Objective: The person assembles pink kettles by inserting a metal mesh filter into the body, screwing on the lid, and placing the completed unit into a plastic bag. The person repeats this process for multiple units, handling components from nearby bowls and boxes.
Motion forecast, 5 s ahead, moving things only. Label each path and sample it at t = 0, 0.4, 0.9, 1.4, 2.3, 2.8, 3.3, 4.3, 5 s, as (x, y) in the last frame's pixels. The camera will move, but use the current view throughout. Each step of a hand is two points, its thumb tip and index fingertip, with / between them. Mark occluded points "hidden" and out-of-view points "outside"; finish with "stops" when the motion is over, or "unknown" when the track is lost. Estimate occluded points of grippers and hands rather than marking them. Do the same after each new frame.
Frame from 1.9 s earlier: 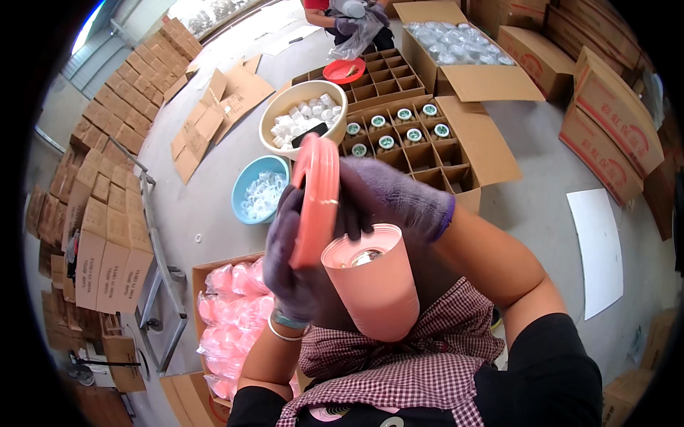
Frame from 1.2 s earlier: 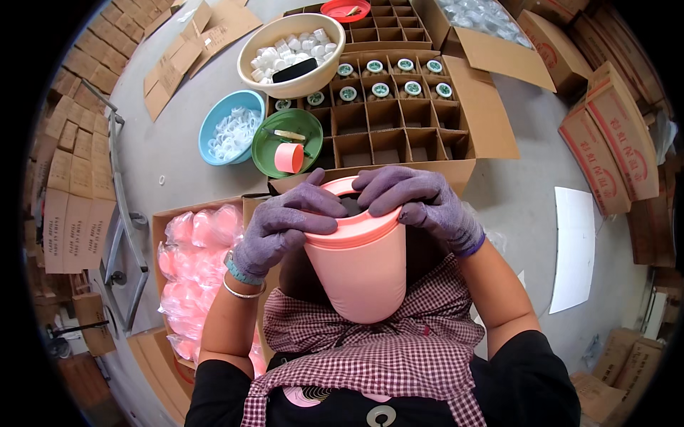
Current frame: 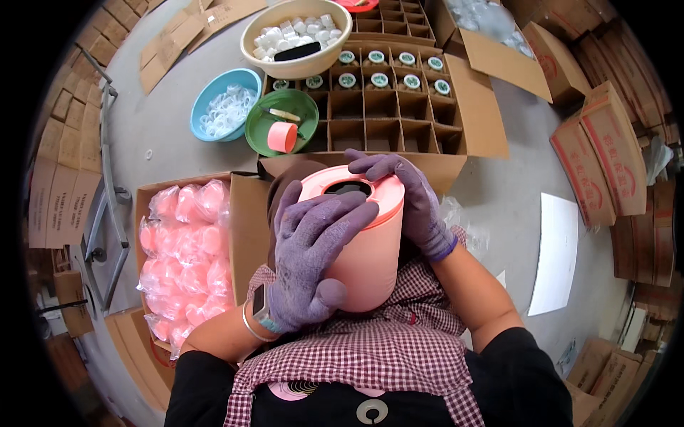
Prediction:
pink kettle body with handle: (360, 251) (331, 281) (372, 280) (345, 305) (311, 303) (344, 299) (310, 327) (321, 234) (410, 272)
round pink kettle base with black center: (351, 194) (331, 213) (410, 215) (403, 266) (343, 251) (384, 253) (358, 327) (330, 225) (458, 268)
green-handled two-prong wrench: hidden hidden (275, 119) (275, 119) (275, 119) (275, 119) (275, 119) (281, 120) (522, 267)
left hand: (342, 268)/(354, 203) (330, 167)/(333, 150) (385, 307)/(339, 232) (366, 321)/(342, 240) (333, 310)/(327, 241) (359, 307)/(334, 249) (321, 326)/(335, 261) (298, 277)/(294, 232) (381, 315)/(386, 252)
right hand: (395, 176)/(367, 175) (386, 265)/(351, 231) (378, 218)/(381, 175) (366, 291)/(336, 216) (371, 331)/(314, 219) (390, 305)/(360, 209) (380, 367)/(295, 306) (294, 131)/(303, 127) (502, 225)/(493, 260)

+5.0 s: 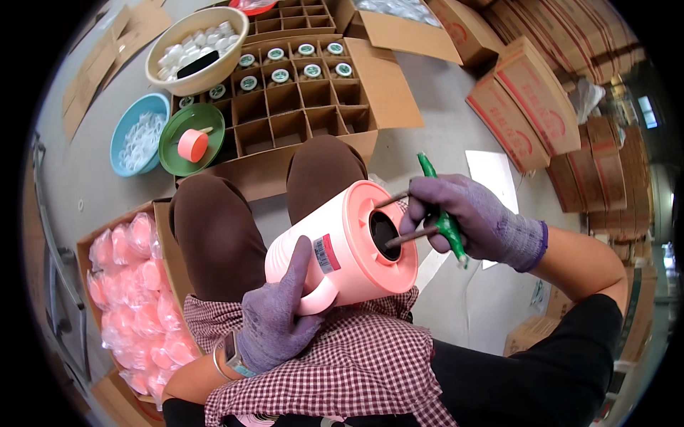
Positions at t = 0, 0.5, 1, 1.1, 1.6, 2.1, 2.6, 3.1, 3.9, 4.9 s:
pink kettle body with handle: (329, 251) (310, 252) (281, 270) (284, 274) (281, 248) (282, 303) (269, 258) (272, 276) (288, 269) (227, 258)
round pink kettle base with black center: (382, 236) (357, 235) (309, 252) (317, 260) (315, 214) (328, 307) (293, 221) (297, 253) (319, 234) (187, 236)
green-handled two-prong wrench: (440, 213) (400, 217) (345, 290) (338, 295) (357, 167) (329, 299) (347, 125) (388, 238) (337, 200) (199, 132)
left hand: (317, 303)/(301, 237) (307, 300)/(288, 240) (263, 274)/(277, 214) (258, 270)/(281, 212) (256, 263)/(262, 202) (267, 299)/(292, 239) (259, 293)/(240, 223) (244, 298)/(260, 224) (280, 293)/(253, 241) (196, 300)/(192, 281)
right hand: (415, 180)/(416, 219) (367, 207)/(373, 224) (352, 266)/(354, 250) (343, 264)/(341, 244) (391, 136)/(347, 133) (368, 348)/(330, 312) (326, 163)/(327, 132) (359, 260)/(344, 246) (322, 240)/(323, 208) (191, 158)/(200, 138)

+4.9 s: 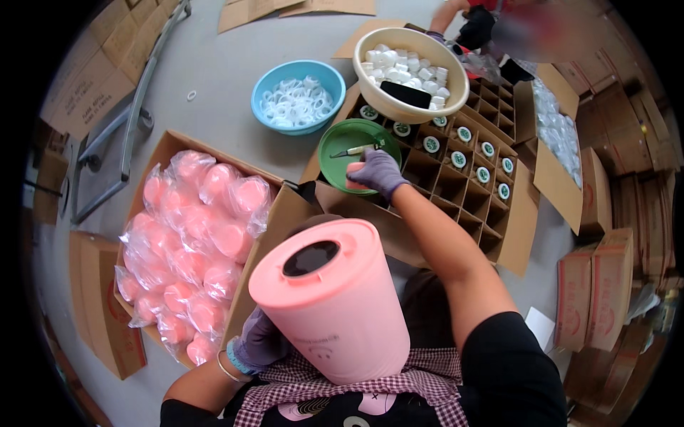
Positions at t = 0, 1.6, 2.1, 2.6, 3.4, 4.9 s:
pink kettle body with handle: (342, 310) (363, 247) (419, 343) (415, 350) (406, 356) (401, 351)
round pink kettle base with black center: (312, 260) (266, 215) hidden hidden (396, 426) (379, 417)
pink cup-shaped kettle cap: (356, 176) (451, 352) (423, 309) (424, 273) (431, 300) (457, 298)
clear plastic bag: (156, 190) (156, 190) (156, 190) (149, 199) (132, 140) (424, 348)
left hand: (283, 322)/(290, 302) (284, 302)/(332, 277) (414, 385)/(428, 380) (147, 207)/(132, 210) unknown
right hand: (344, 174)/(360, 160) (417, 363)/(503, 302) (542, 297)/(532, 255) (431, 340)/(438, 304) (445, 329)/(450, 300) (423, 426)/(421, 419)

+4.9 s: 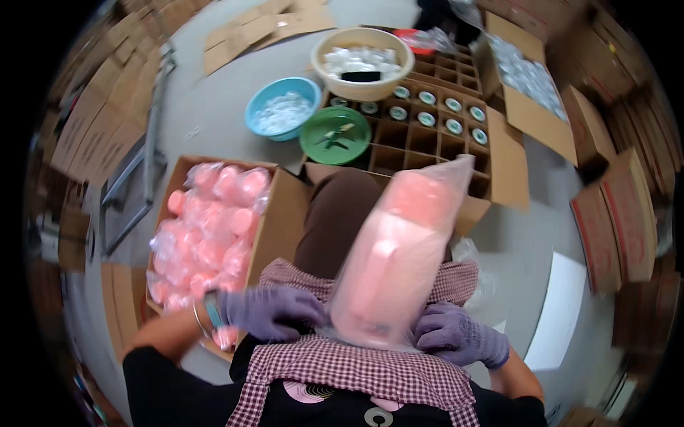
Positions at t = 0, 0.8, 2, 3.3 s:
pink kettle body with handle: (390, 272) (158, 146) (187, 168) (187, 168)
pink cup-shaped kettle cap: (420, 199) (147, 125) (184, 164) (184, 164)
clear plastic bag: (401, 251) (155, 147) (186, 164) (186, 164)
pink kettle with cap: (177, 203) hidden (182, 207) (418, 249)
left hand: (321, 315)/(328, 301) (166, 173)/(149, 169) (180, 201)/(162, 204) (335, 333)/(342, 267)
right hand: (429, 357)/(424, 348) (375, 306)/(354, 289) (370, 262)/(364, 256) (492, 210)/(491, 204)

